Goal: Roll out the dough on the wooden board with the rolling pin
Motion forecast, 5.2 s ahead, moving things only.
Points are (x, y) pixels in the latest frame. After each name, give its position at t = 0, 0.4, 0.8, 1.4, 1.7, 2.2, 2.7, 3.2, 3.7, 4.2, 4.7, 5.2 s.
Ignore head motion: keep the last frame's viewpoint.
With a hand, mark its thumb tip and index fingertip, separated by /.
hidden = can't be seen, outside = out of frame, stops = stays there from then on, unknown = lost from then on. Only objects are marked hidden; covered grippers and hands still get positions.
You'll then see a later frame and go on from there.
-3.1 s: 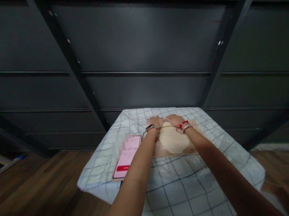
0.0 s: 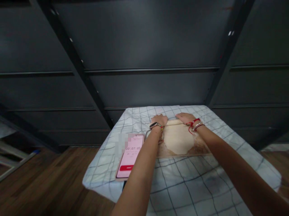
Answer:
wooden rolling pin: (174, 122) (176, 125) (178, 132) (174, 124) (174, 123) (176, 127) (179, 135) (176, 127) (176, 123) (177, 127) (178, 131) (176, 125)
right hand: (176, 116)/(176, 118) (180, 121)/(179, 122) (185, 136)/(184, 129) (177, 117)/(175, 115) (177, 114)/(175, 114) (180, 125)/(179, 124) (183, 141)/(184, 133) (178, 122)/(178, 122) (177, 115)/(178, 117) (178, 123)/(178, 124) (179, 133)/(180, 129) (176, 119)/(176, 121)

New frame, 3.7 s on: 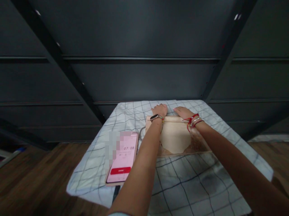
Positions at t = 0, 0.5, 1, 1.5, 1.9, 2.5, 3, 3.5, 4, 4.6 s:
wooden rolling pin: (172, 119) (173, 124) (174, 127) (172, 121) (171, 120) (172, 124) (172, 122) stops
left hand: (164, 105)/(162, 107) (166, 116)/(163, 118) (167, 122)/(163, 122) unknown
right hand: (174, 110)/(174, 113) (175, 120)/(175, 120) (175, 130)/(176, 126) (172, 115)/(172, 117) (172, 114)/(172, 114) (174, 124)/(173, 121) (172, 117)/(172, 117) (170, 110)/(170, 113) stops

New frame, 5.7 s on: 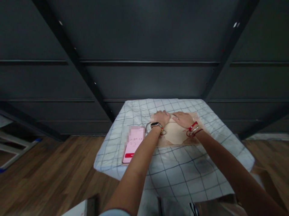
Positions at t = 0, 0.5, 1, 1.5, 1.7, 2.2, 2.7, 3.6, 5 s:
left hand: (167, 113)/(164, 114) (166, 109)/(164, 110) (140, 126)/(143, 122) (135, 125)/(140, 123) (136, 126)/(140, 124) (154, 118)/(156, 113) (166, 110)/(165, 106) (165, 109)/(164, 109) (164, 108)/(163, 109)
right hand: (173, 118)/(173, 115) (172, 111)/(173, 112) (140, 170)/(136, 169) (127, 175)/(132, 174) (127, 174)/(132, 172) (164, 135)/(162, 132) (177, 111)/(177, 109) (176, 111)/(176, 111) (173, 113)/(175, 112)

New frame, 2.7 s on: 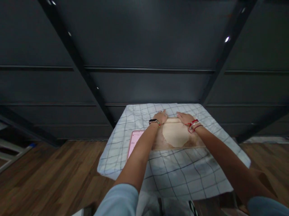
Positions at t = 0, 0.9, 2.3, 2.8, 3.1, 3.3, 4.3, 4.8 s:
wooden rolling pin: (174, 121) (172, 118) (172, 119) (171, 118) (172, 123) (170, 118) (176, 130) (175, 124)
left hand: (167, 115)/(165, 110) (165, 114)/(164, 113) (165, 113)/(164, 113) (164, 113)/(164, 113) (167, 118)/(166, 116) (165, 112)/(163, 110) (168, 124)/(166, 121) (166, 115)/(163, 115)
right hand: (177, 115)/(177, 113) (177, 115)/(176, 115) (174, 117)/(175, 116) (175, 114)/(174, 116) (174, 117)/(173, 118) (172, 114)/(172, 113) (182, 127)/(182, 124) unknown

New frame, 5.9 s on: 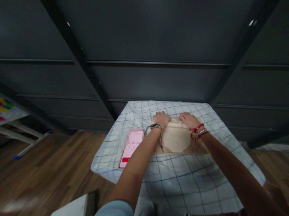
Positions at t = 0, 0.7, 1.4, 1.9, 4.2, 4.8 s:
wooden rolling pin: (175, 125) (175, 126) (176, 133) (174, 123) (174, 125) (173, 129)
left hand: (167, 115)/(164, 115) (167, 118)/(165, 117) (169, 130)/(168, 124) (166, 112)/(163, 112) (166, 116)/(164, 117) (166, 125)/(164, 121)
right hand: (180, 116)/(179, 117) (179, 121)/(177, 120) (181, 137)/(180, 128) (178, 114)/(178, 112) (177, 122)/(177, 117) (179, 128)/(177, 124)

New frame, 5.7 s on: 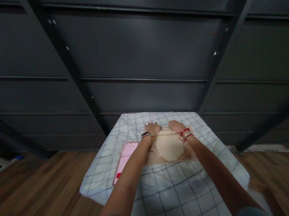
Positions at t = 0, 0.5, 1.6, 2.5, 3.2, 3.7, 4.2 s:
wooden rolling pin: (167, 133) (168, 142) (168, 134) (168, 132) (165, 143) (167, 141) (167, 144)
left hand: (158, 126)/(157, 125) (161, 141)/(159, 135) (162, 127)/(160, 124) (161, 121)/(160, 118) (158, 138)/(156, 133) (162, 132)/(163, 126) (162, 134)/(163, 128)
right hand: (167, 128)/(167, 125) (173, 146)/(173, 139) unknown

